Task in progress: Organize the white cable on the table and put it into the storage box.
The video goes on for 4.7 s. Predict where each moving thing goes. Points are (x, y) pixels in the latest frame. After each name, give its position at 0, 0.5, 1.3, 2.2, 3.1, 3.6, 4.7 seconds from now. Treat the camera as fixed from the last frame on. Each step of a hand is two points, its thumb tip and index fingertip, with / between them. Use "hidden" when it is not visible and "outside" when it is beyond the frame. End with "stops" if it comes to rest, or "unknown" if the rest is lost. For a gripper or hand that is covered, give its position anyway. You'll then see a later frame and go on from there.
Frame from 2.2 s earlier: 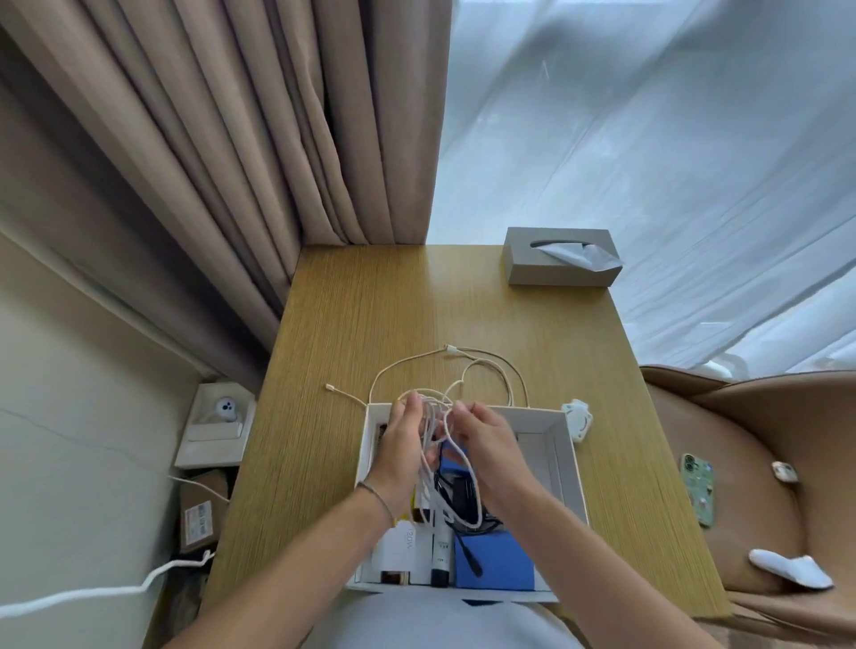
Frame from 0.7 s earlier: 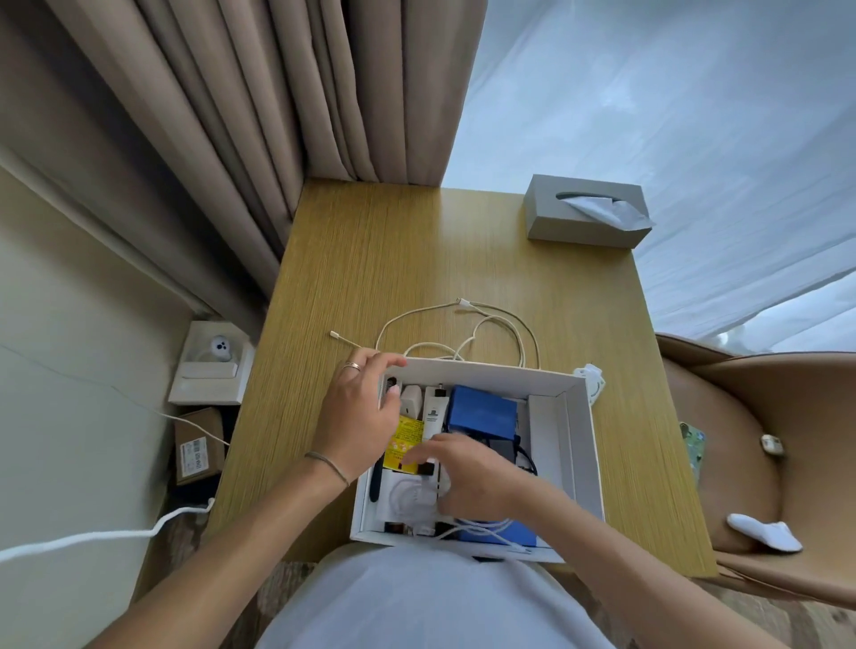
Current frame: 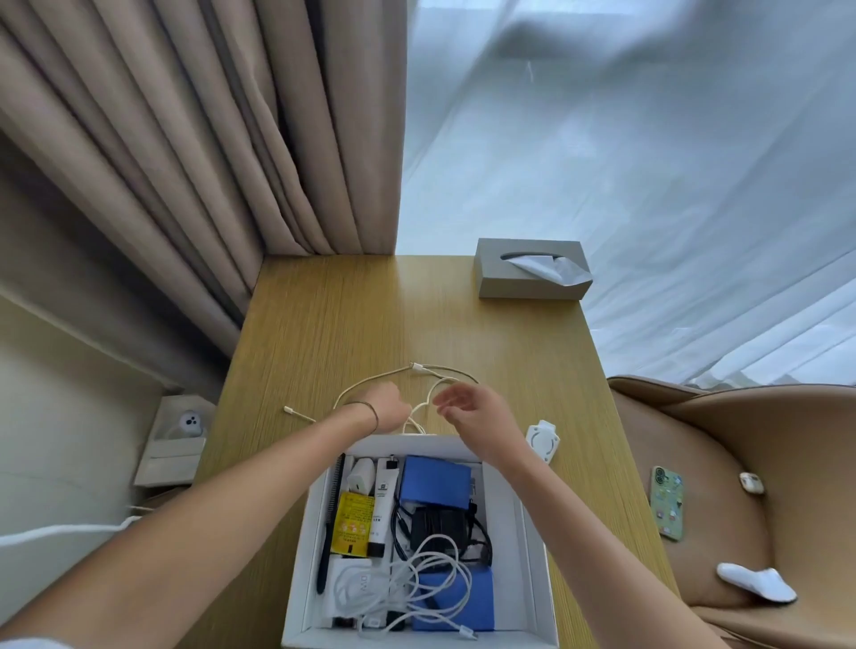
white cable: (425, 401) (433, 392) (335, 323) (399, 360) (320, 407) (385, 433) (418, 511)
left hand: (403, 406)/(395, 420) (429, 381)/(414, 406) (307, 231)/(317, 219) (390, 355)/(365, 396) (317, 344)/(326, 361) (427, 453)/(423, 440) (356, 483)/(366, 461)
right hand: (447, 406)/(432, 403) (458, 409)/(455, 382) (381, 387)/(383, 399) (399, 352)/(413, 383) (384, 443)/(393, 464) (395, 416)/(404, 417) (417, 473)/(416, 495)

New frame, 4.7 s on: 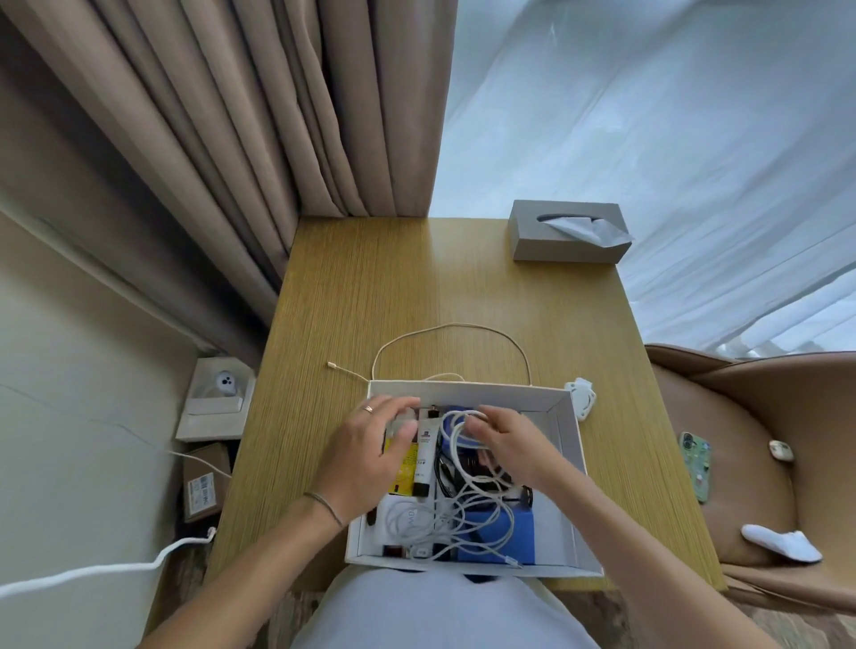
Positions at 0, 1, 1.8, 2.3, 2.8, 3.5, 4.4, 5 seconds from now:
white cable: (465, 452) (503, 440) stops
thin cream cable: (441, 327) (441, 327) (496, 295) (491, 329) (491, 312) (470, 238) (431, 356) (448, 413)
left hand: (414, 418)/(419, 402) (415, 377)/(429, 362) (446, 380)/(466, 316) (450, 348)/(453, 346) (487, 331)/(468, 339) (430, 195)/(449, 224) (419, 263)/(423, 293) (455, 418)/(451, 405)
right hand: (466, 416)/(464, 436) (482, 362)/(502, 372) (505, 344)/(500, 350) (506, 343)/(500, 349) (501, 328)/(496, 306) (458, 278)/(429, 285) (451, 352)/(432, 361) (461, 408)/(446, 407)

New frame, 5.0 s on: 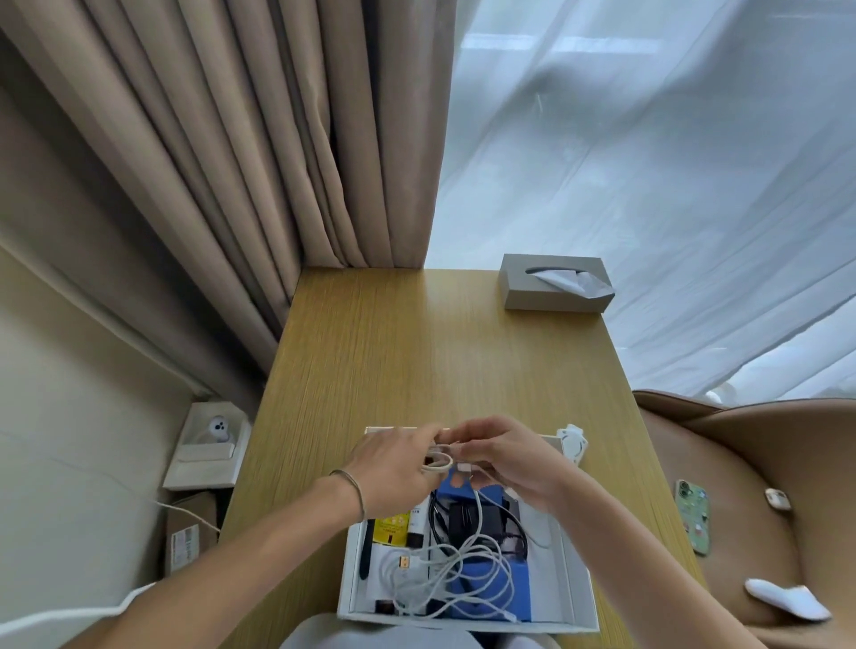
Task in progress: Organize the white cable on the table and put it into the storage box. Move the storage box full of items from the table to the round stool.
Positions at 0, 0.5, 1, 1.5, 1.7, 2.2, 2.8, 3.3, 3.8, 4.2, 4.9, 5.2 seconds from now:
white storage box: (467, 529) (467, 529) (467, 529) (467, 529) (467, 529) (467, 529) (467, 529) (467, 529) (467, 529) (464, 525) (471, 489) (462, 507)
coiled white charging cable: (457, 575) (457, 575) (457, 575) (457, 575) (457, 575) (457, 575) (457, 575) (457, 575) (457, 575) (456, 577) (457, 541) (434, 557)
white cable: (502, 508) (502, 508) (502, 508) (502, 508) (502, 508) (502, 508) (502, 508) (502, 508) (502, 508) (487, 477) (509, 450) (510, 480)
thin cream cable: (441, 459) (427, 489) (426, 500) (412, 490) (412, 490) (412, 490) (412, 490) (412, 490) (412, 490) (404, 492) (416, 446) (418, 449)
white charger with wrapped cord: (572, 443) (572, 443) (572, 443) (568, 434) (564, 435) (576, 430) (508, 503) (500, 495) (506, 485) (508, 483) (526, 463) (523, 499)
left hand: (449, 465)/(445, 451) (419, 492)/(414, 494) (438, 520)/(424, 454) (403, 471)/(401, 436) (376, 480)/(369, 433) (385, 488)/(380, 452) (382, 496)/(385, 474) (383, 494)/(381, 467) (359, 514)/(330, 550) (366, 517)/(337, 550) (375, 454)/(341, 483) (373, 444)/(332, 464)
right hand: (454, 454)/(440, 453) (515, 473)/(499, 469) (593, 443)/(578, 433) (557, 440)/(583, 420) (544, 446)/(580, 429) (566, 422)/(583, 412) (498, 506)/(508, 476) (491, 500)/(503, 476) (554, 496)/(583, 524) (560, 506)/(582, 544) (583, 502)/(593, 546) (583, 562)/(590, 616)

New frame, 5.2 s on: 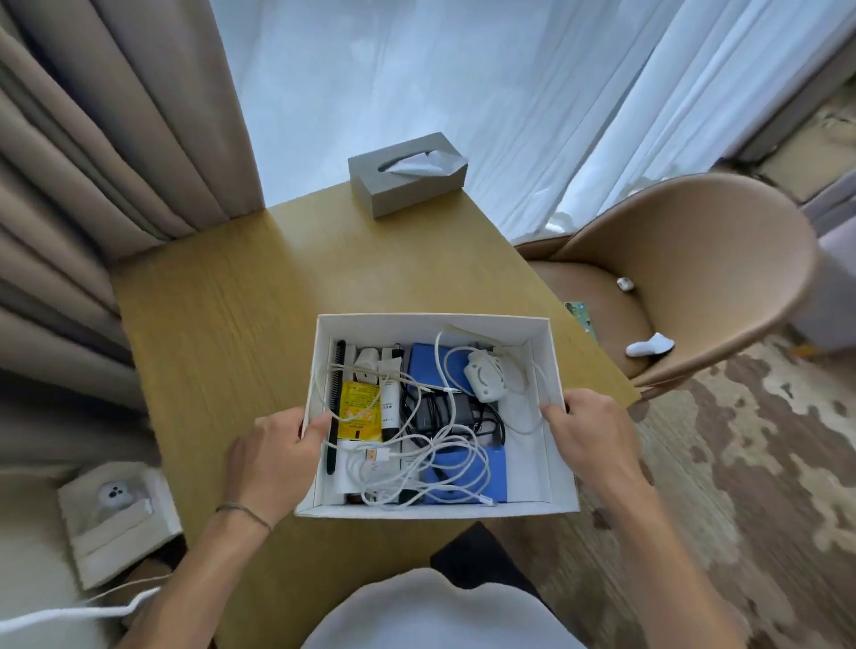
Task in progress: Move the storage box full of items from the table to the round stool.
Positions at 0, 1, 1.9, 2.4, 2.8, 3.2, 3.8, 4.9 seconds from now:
white storage box: (436, 413) outside outside hidden hidden hidden hidden hidden
coiled white charging cable: (431, 467) outside outside hidden hidden hidden hidden hidden
white cable: (461, 368) outside outside hidden hidden hidden hidden hidden
thin cream cable: (368, 388) outside outside hidden hidden hidden hidden hidden
white charger with wrapped cord: (484, 376) outside hidden hidden hidden hidden hidden hidden
left hand: (322, 409)/(292, 452) (598, 646)/outside outside unknown
right hand: (547, 397)/(570, 430) outside unknown

